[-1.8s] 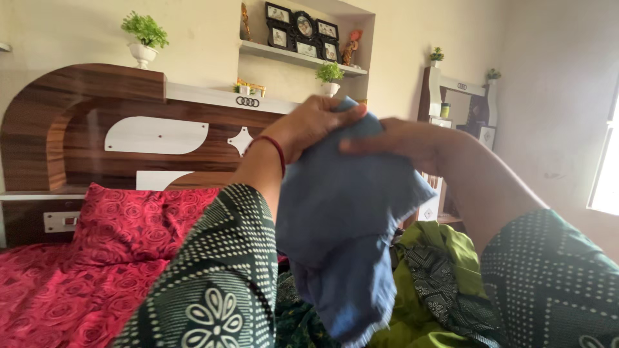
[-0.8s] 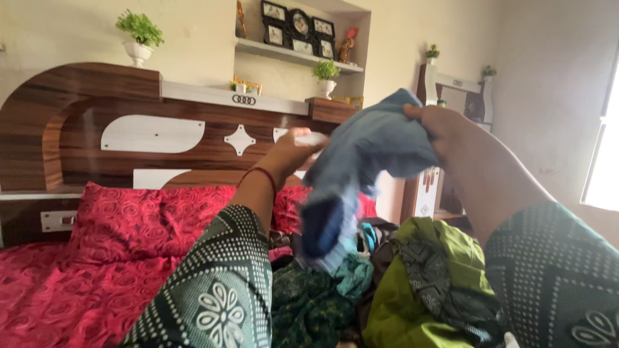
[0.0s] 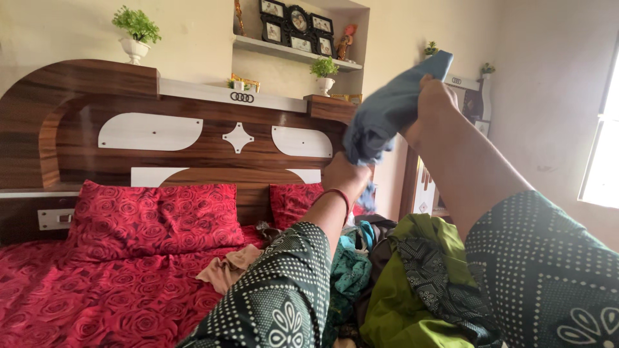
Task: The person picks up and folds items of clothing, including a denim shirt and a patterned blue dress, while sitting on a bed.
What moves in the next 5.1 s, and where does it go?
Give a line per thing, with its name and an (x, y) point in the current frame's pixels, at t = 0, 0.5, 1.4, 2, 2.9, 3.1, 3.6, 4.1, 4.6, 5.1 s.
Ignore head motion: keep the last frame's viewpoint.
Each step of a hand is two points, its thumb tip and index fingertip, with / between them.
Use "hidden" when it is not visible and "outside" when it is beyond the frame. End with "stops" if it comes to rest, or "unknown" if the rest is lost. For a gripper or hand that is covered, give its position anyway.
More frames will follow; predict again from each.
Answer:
blue denim shirt: (387, 114) (366, 119) (377, 148) (354, 140) (355, 178) (358, 183) (351, 168) (369, 179) (373, 159) (356, 174)
left hand: (367, 164)/(357, 163) (326, 123)/(343, 105) (349, 177)/(342, 166) (290, 124)/(331, 126) (347, 134)/(359, 140) (328, 125)/(344, 128) (317, 127)/(324, 122) (325, 120)/(337, 125) (307, 144)/(327, 162) (334, 123)/(339, 120)
right hand: (426, 77)/(412, 78) (399, 108)/(388, 111) (409, 115)/(411, 119) (378, 143)/(373, 135) (415, 109)/(389, 131) (383, 117)/(386, 116) (392, 130)/(380, 145) (407, 131)/(396, 133) (409, 121)/(400, 126) (391, 158)/(395, 163)

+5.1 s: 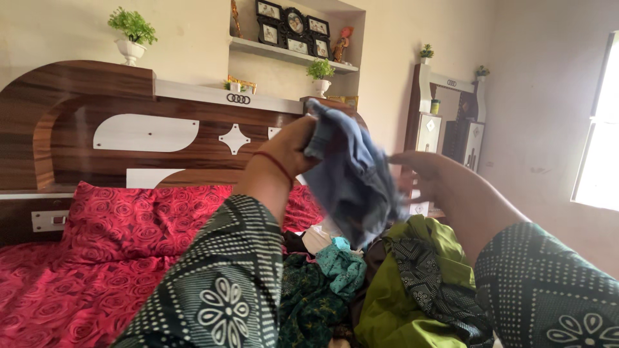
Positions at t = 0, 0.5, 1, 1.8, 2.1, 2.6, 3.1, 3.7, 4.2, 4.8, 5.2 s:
blue denim shirt: (353, 174) (346, 201) (350, 219) (373, 230) (380, 222) (360, 220) (349, 225) (329, 205) (354, 201) (369, 206) (362, 199)
left hand: (331, 124)/(336, 121) (323, 124)/(331, 130) (371, 144)/(363, 135) (376, 161)/(378, 159) (381, 158)/(380, 156) (367, 138)/(355, 131) (352, 124)/(345, 124) (307, 110)/(298, 113) (352, 151)/(354, 140) (372, 133)/(369, 136) (346, 99)/(344, 112)
right hand: (388, 159)/(391, 164) (355, 139)/(347, 141) (371, 125)/(366, 137) (388, 133)/(383, 149) (394, 122)/(389, 142) (380, 139)/(377, 141) (366, 149)/(365, 145) (354, 170)/(351, 146) (388, 143)/(383, 148) (405, 85)/(409, 97) (382, 117)/(372, 135)

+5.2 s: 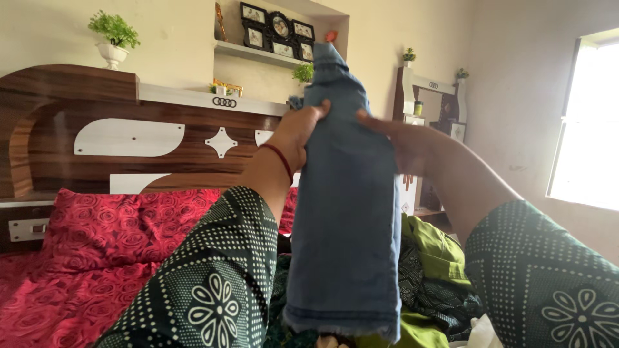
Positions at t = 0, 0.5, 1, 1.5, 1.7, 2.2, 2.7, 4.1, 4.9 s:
blue denim shirt: (346, 198) (348, 210) (358, 190) (365, 167) (376, 152) (377, 155) (378, 152) (333, 152) (348, 151)
left hand: (327, 101)/(326, 114) (307, 117)/(314, 126) (297, 116)/(305, 119) (296, 90)/(340, 105) (326, 118)/(341, 113) (337, 119)/(349, 121) (347, 147)/(353, 138) (288, 114)/(303, 120) (324, 161)/(334, 149)
right hand: (362, 118)/(354, 135) (353, 158)/(342, 147) (349, 131)/(343, 130) (378, 81)/(362, 90) (391, 78)/(375, 82) (391, 89)/(377, 94) (385, 97)/(368, 100) (362, 134)/(348, 130) (380, 101)/(372, 100)

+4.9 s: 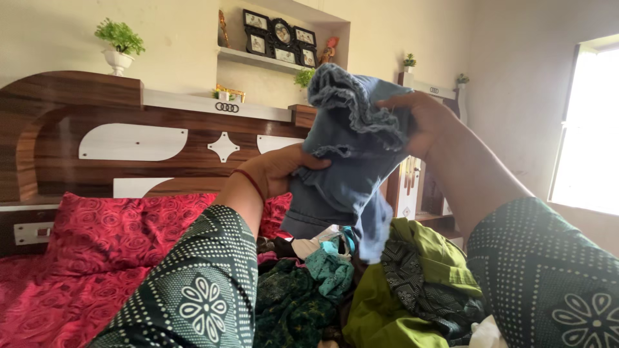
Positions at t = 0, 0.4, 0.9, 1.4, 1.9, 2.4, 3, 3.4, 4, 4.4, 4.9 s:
blue denim shirt: (353, 155) (362, 169) (349, 185) (330, 188) (331, 198) (339, 203) (328, 215) (355, 235) (373, 178) (376, 183) (337, 221)
left hand: (329, 164)/(339, 152) (338, 155)/(340, 164) (334, 107)/(334, 94) (325, 83)/(321, 89) (326, 83)/(323, 92) (322, 105)/(320, 112) (321, 101)/(313, 104) (326, 133)/(327, 131) (368, 203)/(350, 144) (318, 209)/(314, 194) (328, 142)/(337, 135)
right hand: (386, 104)/(378, 103) (388, 103)/(385, 101) (375, 113)/(367, 115) (392, 111)/(385, 104) (369, 123)/(353, 127) (362, 115)/(357, 118) (351, 136)/(348, 137) (365, 125)/(361, 126) (400, 77)/(398, 77) (418, 102)/(421, 103) (346, 142)/(343, 140)

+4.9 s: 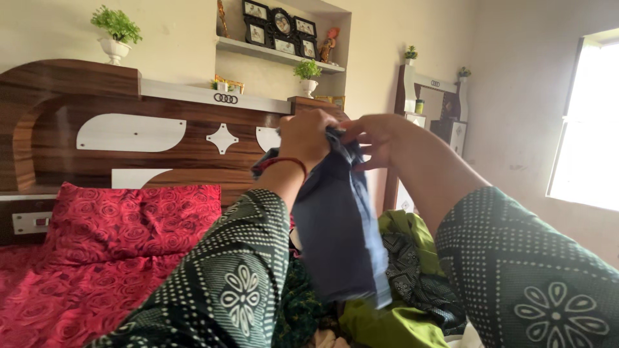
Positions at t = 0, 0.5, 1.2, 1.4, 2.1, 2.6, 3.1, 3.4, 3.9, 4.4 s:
blue denim shirt: (337, 213) (345, 218) (335, 223) (324, 227) (340, 223) (353, 221) (340, 203) (309, 189) (311, 187) (327, 181)
left hand: (327, 134)/(336, 127) (336, 124)/(328, 107) (341, 143)/(349, 127) (342, 145)/(354, 129) (351, 122)/(342, 96) (337, 176)/(340, 140) (300, 140)/(300, 133) (297, 96)/(298, 95) (299, 88)/(282, 82) (329, 96)/(317, 78)
right hand: (345, 134)/(342, 132) (356, 120)/(353, 129) (355, 135)/(348, 139) (350, 141)/(342, 142) (349, 126)/(340, 128) (366, 132)/(357, 131) (420, 148)/(407, 129) (396, 119)/(397, 114) (373, 132)/(374, 128) (360, 154)/(378, 152)

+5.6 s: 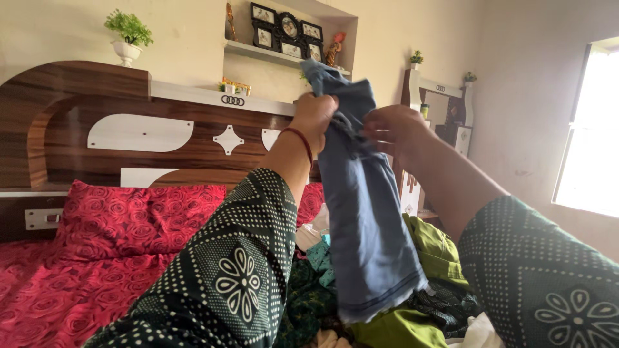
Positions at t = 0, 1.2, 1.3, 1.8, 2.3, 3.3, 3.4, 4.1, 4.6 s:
blue denim shirt: (363, 193) (345, 194) (352, 188) (361, 207) (353, 195) (333, 188) (332, 178) (358, 183) (345, 173)
left hand: (334, 99)/(334, 98) (334, 76)/(334, 72) (340, 83)/(340, 75) (337, 112)/(338, 100) (351, 130)/(350, 131) (321, 124)/(337, 125) (336, 115)/(349, 110) (311, 100)/(327, 105) (335, 118)/(338, 121)
right hand: (373, 111)/(372, 115) (342, 143)/(337, 145) (350, 137)/(342, 141) (362, 132)/(352, 137) (372, 126)/(362, 123) (388, 114)/(367, 123) (372, 126)/(360, 129) (367, 120)/(364, 124) (372, 104)/(358, 122)

